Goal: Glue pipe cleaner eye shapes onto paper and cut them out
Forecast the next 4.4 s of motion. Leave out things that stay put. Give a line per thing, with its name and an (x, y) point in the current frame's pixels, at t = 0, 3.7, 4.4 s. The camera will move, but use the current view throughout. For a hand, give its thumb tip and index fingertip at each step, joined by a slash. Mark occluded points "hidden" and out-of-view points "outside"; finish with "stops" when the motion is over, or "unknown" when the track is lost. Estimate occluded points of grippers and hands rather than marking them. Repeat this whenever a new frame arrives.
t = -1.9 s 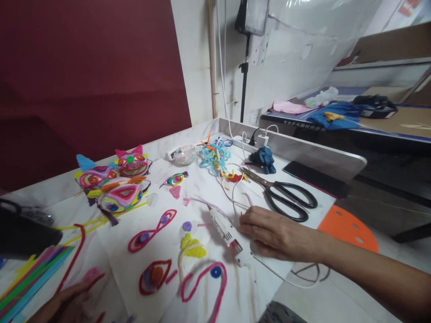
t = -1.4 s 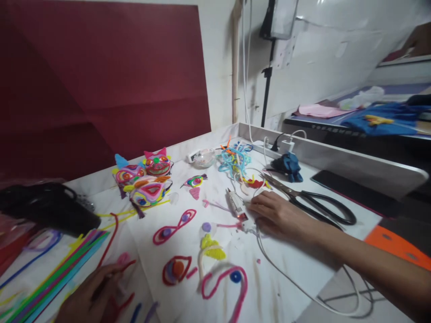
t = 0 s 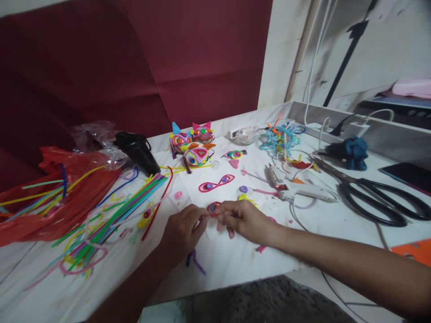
large black-handled scissors: (359, 190) hidden (245, 234)
short red pipe cleaner piece: (209, 214) (188, 202) (190, 204)
left hand: (206, 215)/(208, 218) (191, 202)/(190, 205) (195, 206)/(191, 211)

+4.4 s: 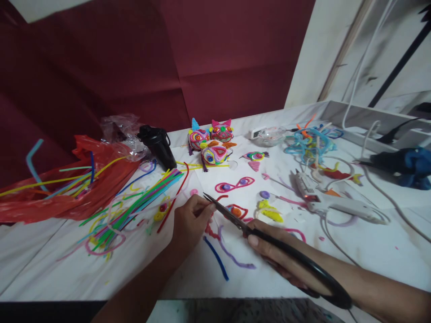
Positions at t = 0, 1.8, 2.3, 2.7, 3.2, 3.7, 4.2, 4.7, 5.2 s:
large black-handled scissors: (276, 247) hidden (420, 225) (425, 229) outside stops
short red pipe cleaner piece: (208, 204) (223, 180) (241, 176) (241, 164) (247, 161) (230, 146) (218, 139) (228, 150) (239, 160)
left hand: (214, 206)/(209, 211) (220, 182)/(222, 187) (236, 177)/(241, 179) (238, 163)/(243, 167) (239, 158)/(244, 161) (223, 148)/(229, 149) (215, 143)/(220, 145) (225, 151)/(227, 150) (238, 164)/(239, 163)

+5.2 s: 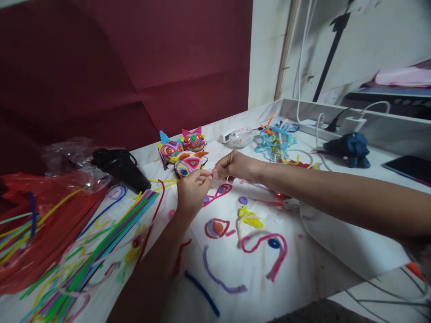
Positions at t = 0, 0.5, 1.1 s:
right hand: (212, 178)/(214, 177) (220, 173)/(223, 173) (318, 198)/(291, 192)

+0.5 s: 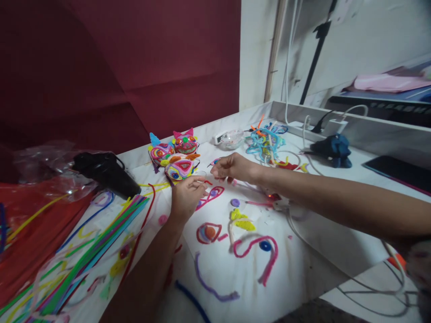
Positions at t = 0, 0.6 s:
right hand: (211, 177)/(215, 177) (307, 199)/(282, 194)

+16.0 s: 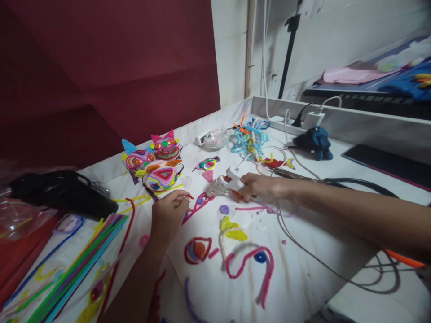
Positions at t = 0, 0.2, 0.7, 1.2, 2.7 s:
white hot glue gun: hidden hidden hidden (229, 183) (242, 180)
short red pipe cleaner piece: (189, 196) (190, 197) (190, 197) (190, 197) (209, 194)
left hand: (187, 200)/(189, 197) (188, 200)/(189, 197) (188, 199)/(189, 196) (189, 200)/(189, 194) (207, 198)/(209, 191)

